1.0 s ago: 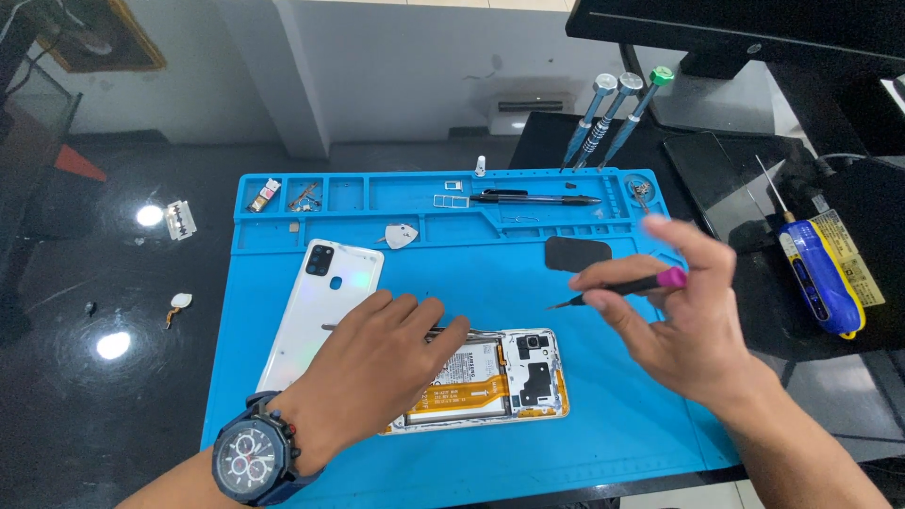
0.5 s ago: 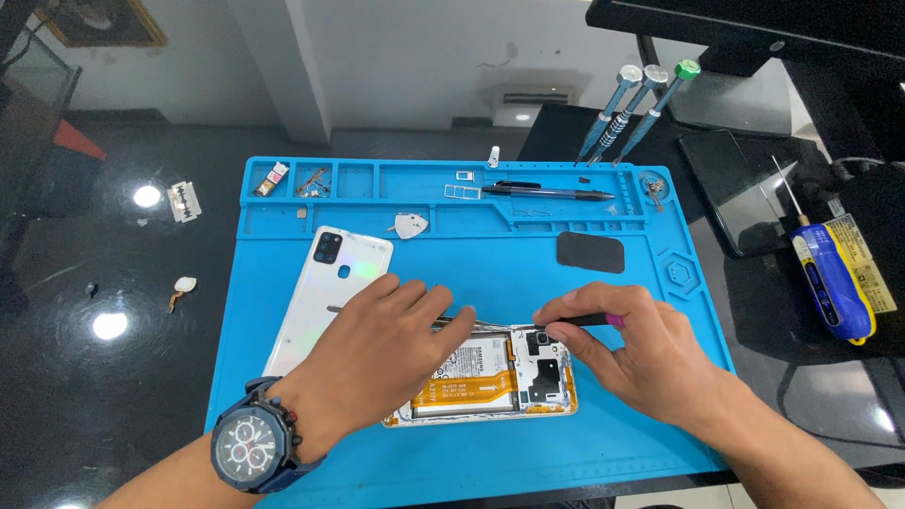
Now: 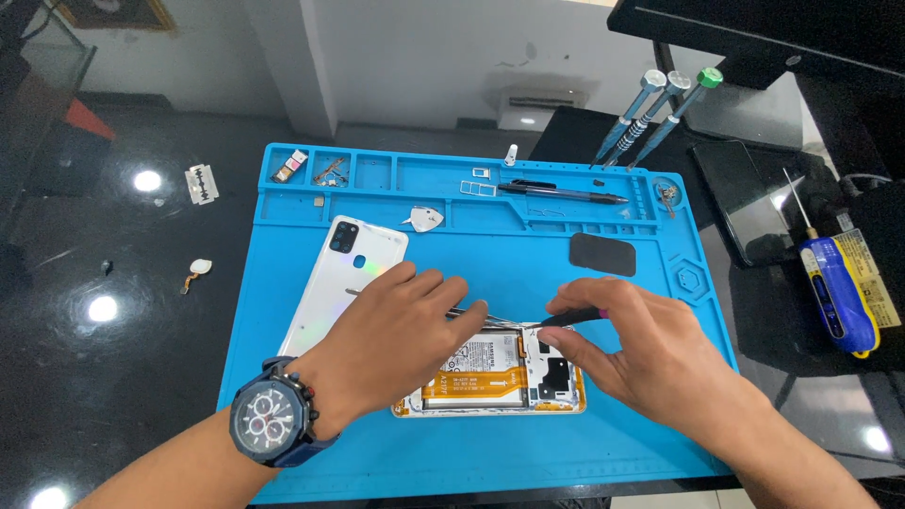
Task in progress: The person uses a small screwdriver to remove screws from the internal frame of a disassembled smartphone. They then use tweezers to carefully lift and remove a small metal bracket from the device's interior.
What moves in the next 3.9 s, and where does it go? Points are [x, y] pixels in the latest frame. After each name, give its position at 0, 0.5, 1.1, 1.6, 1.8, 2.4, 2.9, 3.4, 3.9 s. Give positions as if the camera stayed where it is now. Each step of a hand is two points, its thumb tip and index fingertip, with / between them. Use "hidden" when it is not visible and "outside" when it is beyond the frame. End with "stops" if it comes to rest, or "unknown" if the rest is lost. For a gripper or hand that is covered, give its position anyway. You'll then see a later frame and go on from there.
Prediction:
small black screwdriver with magenta cap: [568, 317] [555, 310] [584, 295] [571, 311] [565, 312] [570, 304] [565, 305] [557, 314] [577, 304]
metal tweezers: [455, 314] [478, 320] [486, 317] [488, 314] stops
left hand: [464, 358]/[476, 311] [462, 339]/[476, 312] [461, 338]/[482, 302] [472, 346]/[485, 305] [469, 352]/[484, 309] [473, 345]/[483, 307] [478, 344]/[480, 311] [470, 354]/[482, 311] [467, 348]/[488, 302]
right hand: [551, 345]/[568, 299] [552, 331]/[536, 315] [560, 314]/[569, 279] [558, 330]/[565, 296] [549, 331]/[553, 301] [545, 329]/[566, 290] [540, 334]/[563, 286] [544, 340]/[539, 314] [550, 326]/[564, 301]

